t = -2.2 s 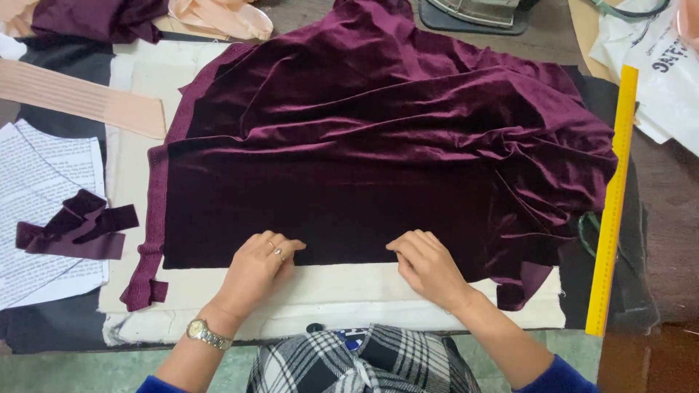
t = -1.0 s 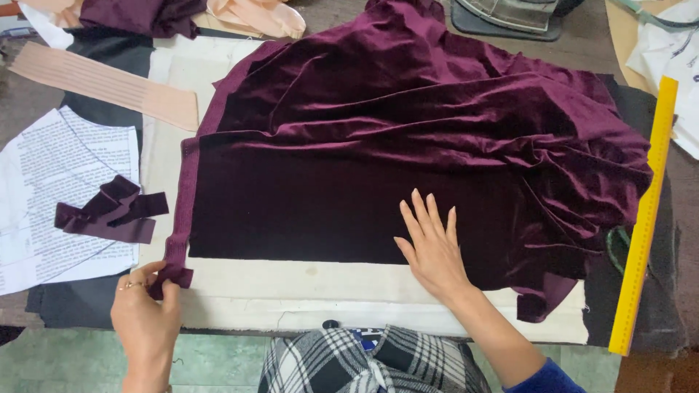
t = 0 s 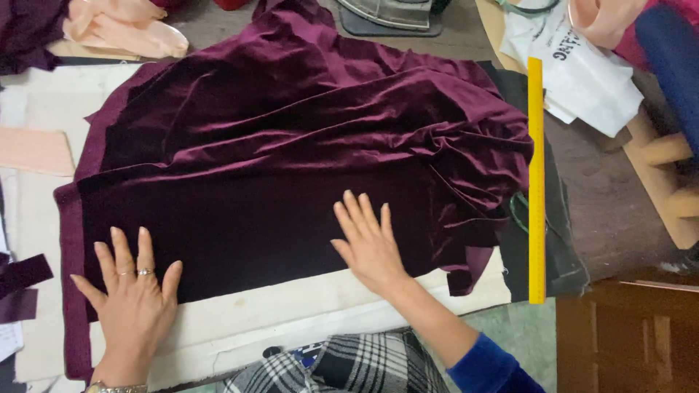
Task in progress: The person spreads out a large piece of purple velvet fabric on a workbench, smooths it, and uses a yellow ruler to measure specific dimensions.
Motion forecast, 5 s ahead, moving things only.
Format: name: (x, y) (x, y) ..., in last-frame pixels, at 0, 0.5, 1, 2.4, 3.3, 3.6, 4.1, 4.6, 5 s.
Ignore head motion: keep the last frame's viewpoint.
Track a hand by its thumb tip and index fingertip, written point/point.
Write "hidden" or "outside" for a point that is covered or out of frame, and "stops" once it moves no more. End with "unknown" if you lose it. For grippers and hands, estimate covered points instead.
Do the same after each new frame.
large purple velvet fabric: (300, 164) (302, 159) (311, 158) (327, 151) (326, 154) (332, 156) (311, 162) stops
left hand: (177, 264)/(142, 229) (194, 258)/(161, 220) (419, 253)/(435, 224) (403, 281)/(397, 279) (405, 283)/(400, 280) (385, 278)/(390, 273) (338, 258)/(333, 218) (369, 268)/(376, 226) (374, 262)/(385, 225)
right hand: (333, 241)/(336, 204) (444, 253)/(438, 246) (452, 272)/(453, 262) (455, 263)/(454, 265) (468, 285)/(466, 281) (474, 262)/(465, 254) (429, 248)/(435, 218) (407, 267)/(408, 231) (415, 252)/(411, 220)

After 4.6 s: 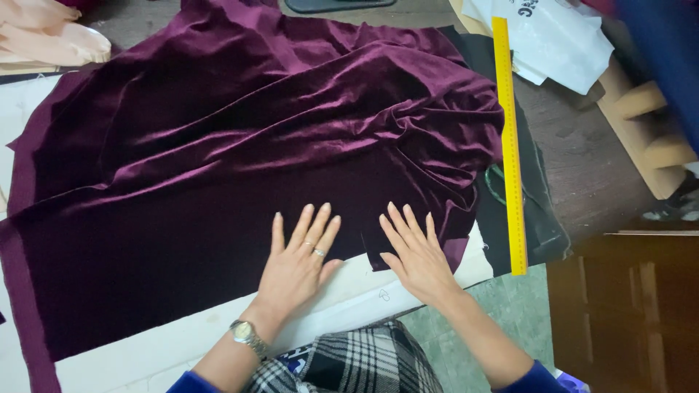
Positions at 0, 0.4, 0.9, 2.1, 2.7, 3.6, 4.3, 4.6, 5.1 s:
yellow ruler: (510, 145) (510, 145) (510, 145) (504, 104) (510, 149) (304, 202) (219, 248) (227, 250) (230, 254)
left hand: (340, 262)/(341, 219) (344, 256)/(350, 217) (345, 261)/(338, 218) (91, 301)/(35, 275) (141, 287)/(107, 252) (106, 280)/(117, 287) outside (10, 318)/(12, 321) (24, 317)/(26, 321)
right hand: (381, 255)/(377, 218) (385, 240)/(377, 208) (346, 250)/(342, 212) (495, 165)/(501, 152) (505, 165)/(513, 168) (436, 160)/(435, 146) (395, 196)/(396, 189) (399, 199)/(396, 193) (400, 201)/(397, 196)

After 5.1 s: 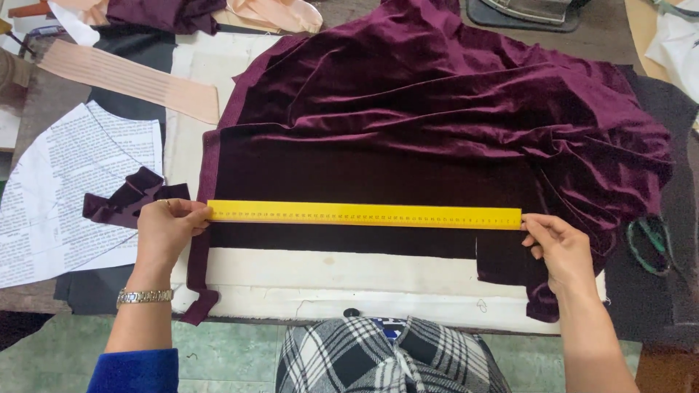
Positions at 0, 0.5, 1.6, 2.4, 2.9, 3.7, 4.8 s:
yellow ruler: (364, 215) (393, 200) (393, 200) (385, 200) (378, 208) (368, 216) (351, 218)
left hand: (208, 208)/(208, 212) (223, 203)/(224, 201) (220, 208)/(216, 201) (237, 201)/(237, 208) (218, 202)/(211, 212) (216, 207)/(209, 217) (209, 205)/(200, 212)
right hand: (528, 223)/(524, 218) (532, 216)/(526, 217) (558, 216)/(557, 197) (571, 194)/(556, 189) (565, 213)/(552, 210) (551, 222)/(535, 220) (551, 225)/(531, 223)

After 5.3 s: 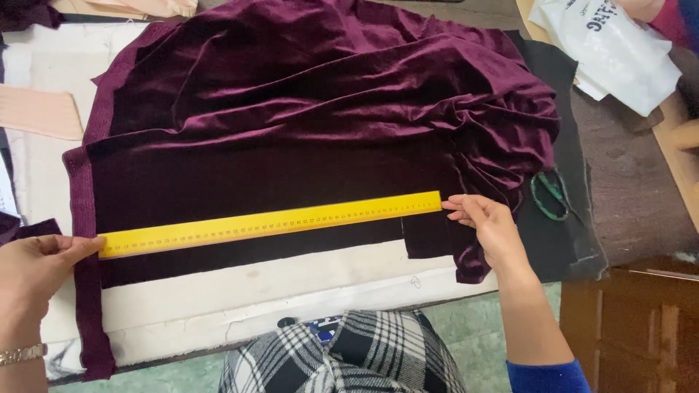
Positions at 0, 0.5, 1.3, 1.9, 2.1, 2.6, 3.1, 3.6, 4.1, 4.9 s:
yellow ruler: (271, 223) (273, 223) (285, 222) (271, 224) (271, 223) (274, 223) (284, 221) (284, 229) stops
left hand: (101, 238)/(91, 250) (103, 240)/(93, 254) (105, 242)/(95, 255) (104, 238)/(93, 247) (103, 238)/(92, 248) (105, 240)/(97, 254) (108, 241)/(97, 249) (60, 274)/(57, 286) outside (105, 285)/(95, 284)
right hand: (464, 198)/(448, 199) (464, 199)/(449, 201) (464, 201)/(449, 203) (465, 199)/(449, 201) (465, 199)/(450, 201) (465, 201)/(450, 201) (469, 190)/(453, 192) (246, 132)/(241, 136) outside (271, 46)/(257, 6)

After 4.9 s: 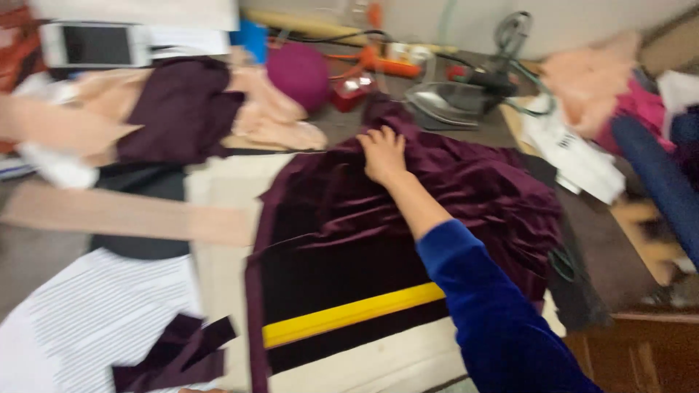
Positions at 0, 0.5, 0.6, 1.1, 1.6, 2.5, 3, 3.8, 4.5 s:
large purple velvet fabric: (399, 224) (429, 236) (429, 234) (429, 234) (429, 234) (434, 237) (417, 238) (423, 242) (419, 249)
bunch of purple velvet scraps: (384, 112) (384, 112) (384, 112) (378, 139) (451, 88) (354, 123) stops
left hand: (238, 377)/(232, 378) (309, 343)/(304, 328) (315, 338)/(310, 325) (310, 327)/(311, 315) (324, 306)/(325, 294) (307, 274)/(297, 246) (370, 244)/(355, 212) (378, 252)/(372, 208) (375, 252)/(370, 210)
right hand: (369, 165)/(360, 139) (416, 236)/(412, 234) (417, 202)/(417, 205) (389, 158)/(383, 148) (489, 55)/(489, 47) (372, 247)/(368, 250) (442, 176)/(446, 158) (519, 191)/(523, 198) (503, 190)/(509, 203)

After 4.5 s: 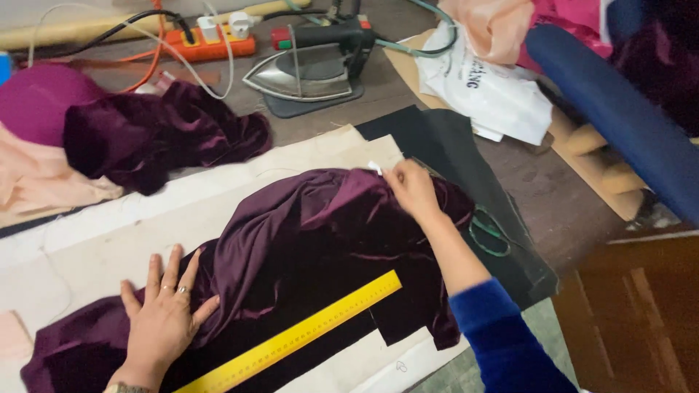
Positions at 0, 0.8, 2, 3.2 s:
large purple velvet fabric: (284, 278) (268, 303) stops
yellow ruler: (278, 346) (278, 346) (239, 369) (243, 379)
white tailor's chalk: (376, 168) (425, 205) (416, 286) (220, 368)
left hand: (219, 302)/(197, 254) outside outside outside
right hand: (383, 173)/(395, 185) (420, 205)/(424, 199) (414, 280)/(412, 284) (228, 370)/(214, 367)

